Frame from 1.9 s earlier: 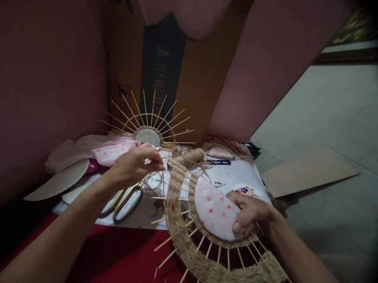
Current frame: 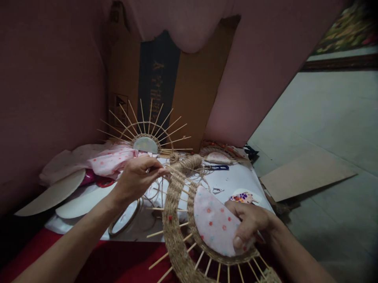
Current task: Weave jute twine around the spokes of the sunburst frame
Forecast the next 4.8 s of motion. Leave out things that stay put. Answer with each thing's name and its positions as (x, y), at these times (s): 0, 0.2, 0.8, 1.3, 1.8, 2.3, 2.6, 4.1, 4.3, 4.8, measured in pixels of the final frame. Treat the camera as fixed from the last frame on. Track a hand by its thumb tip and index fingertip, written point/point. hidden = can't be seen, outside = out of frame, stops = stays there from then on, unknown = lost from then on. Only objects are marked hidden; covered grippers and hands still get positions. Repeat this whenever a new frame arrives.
jute twine strand: (161, 182) (163, 183) (160, 180) (157, 174) (155, 171) (158, 175) (160, 178) (161, 174) (160, 175) (160, 178)
left hand: (169, 171)/(164, 174) (172, 176)/(166, 179) (165, 170)/(160, 172) (161, 159)/(156, 171) (157, 154)/(150, 168) (163, 158)/(159, 171) (175, 168)/(166, 180) (164, 161)/(162, 165) (164, 162)/(160, 164) (167, 164)/(163, 167)
right hand: (239, 249)/(234, 243) (236, 251)/(230, 245) (241, 257)/(229, 249) (245, 258)/(228, 248) (241, 251)/(229, 243) (244, 258)/(227, 248) (243, 259)/(226, 248) (242, 251)/(228, 244) stops

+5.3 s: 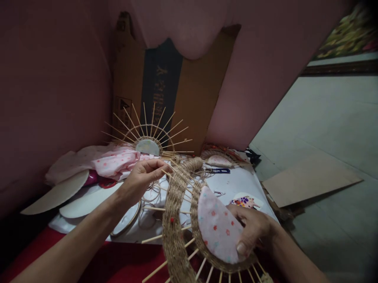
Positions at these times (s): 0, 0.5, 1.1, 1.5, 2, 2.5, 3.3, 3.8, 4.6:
left hand: (169, 169)/(171, 172) (169, 171)/(171, 172) (164, 163)/(169, 162) (168, 167)/(168, 168) (174, 176)/(171, 180) (168, 170)/(166, 178) (170, 173)/(168, 175) (168, 169)/(166, 172) unknown
right hand: (244, 255)/(229, 247) (245, 255)/(229, 245) (242, 249)/(231, 242) (247, 253)/(231, 243) (244, 258)/(230, 249) (241, 254)/(232, 246) (237, 250)/(234, 246) (239, 254)/(234, 248) (240, 256)/(228, 247)

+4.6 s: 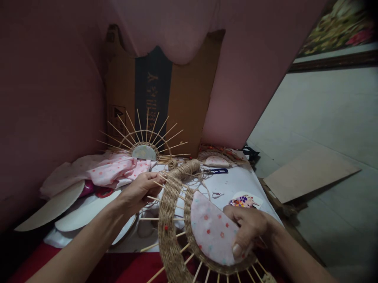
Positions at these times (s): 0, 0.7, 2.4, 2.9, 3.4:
woven sunburst frame with dotted fabric center: (201, 237) (209, 235) (209, 202) (207, 208) (202, 218)
jute twine strand: hidden (159, 188) hidden (160, 190) (150, 191)
right hand: (239, 259)/(228, 250) (234, 234)/(227, 230) (228, 193)/(221, 195) (227, 196)/(220, 199) (219, 207)/(217, 213)

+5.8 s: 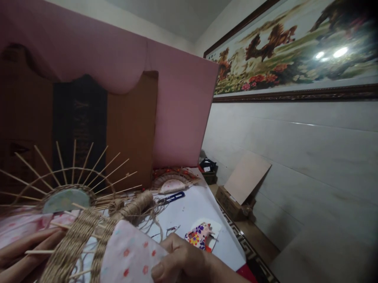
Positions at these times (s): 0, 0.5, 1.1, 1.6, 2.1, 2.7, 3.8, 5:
woven sunburst frame with dotted fabric center: (109, 253) (108, 251) outside outside outside outside outside outside
jute twine strand: hidden hidden (44, 264) outside outside outside outside outside
right hand: (156, 278)/(153, 281) (154, 278)/(155, 280) (151, 280)/outside (153, 282)/outside outside outside (182, 277)/(182, 271) outside

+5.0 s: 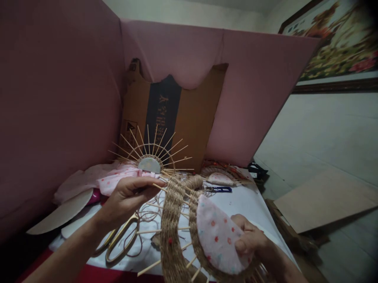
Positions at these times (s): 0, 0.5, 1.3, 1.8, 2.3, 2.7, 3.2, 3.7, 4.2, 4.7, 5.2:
woven sunburst frame with dotted fabric center: (202, 239) (201, 240) (201, 236) (203, 237) (203, 238) (202, 238) (184, 240) (181, 243) (180, 242) (179, 244) (182, 251)
jute twine strand: (155, 200) (156, 201) (157, 202) (154, 200) (151, 210) (154, 209) (145, 207) (167, 184) (169, 181) (166, 178) (203, 195)
right hand: (240, 250)/(235, 251) (234, 248)/(236, 253) (232, 243)/(227, 249) (235, 243)/(230, 250) (237, 245)/(231, 249) (236, 245)/(230, 250) (208, 234)/(200, 238) (169, 191)/(160, 179) (170, 186)/(162, 179) (178, 184)/(161, 186) (206, 191)/(207, 195)

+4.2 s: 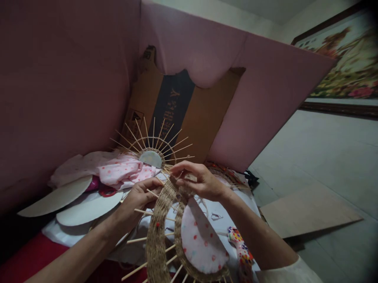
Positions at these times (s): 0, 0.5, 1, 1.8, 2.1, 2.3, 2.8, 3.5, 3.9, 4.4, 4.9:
woven sunburst frame with dotted fabric center: (184, 238) (184, 240) (184, 247) (187, 248) (188, 252) (189, 250) (189, 251) (194, 251) (197, 252) (201, 255) (199, 257)
jute twine strand: (177, 178) (174, 173) (206, 195) (175, 185) (171, 184) (170, 182) (165, 180) (159, 190) (161, 201) (160, 208) (158, 209)
left hand: (167, 191)/(166, 190) (167, 193)/(165, 189) (166, 194)/(165, 186) (169, 193)/(168, 188) (169, 192)/(168, 188) (166, 193)/(167, 187) (166, 194)/(166, 186) (159, 192)/(159, 196) (163, 196)/(163, 201) (156, 209)/(163, 206) (166, 208)/(168, 209)
right hand: (177, 183)/(170, 175) (184, 181)/(169, 181) (211, 191)/(209, 196) (172, 190)/(174, 190) (168, 187)/(176, 187) (168, 185)/(177, 186) (164, 181)/(175, 184) (170, 177)/(180, 182) (174, 175)/(184, 180) (182, 171)/(188, 179) (180, 169)/(188, 177)

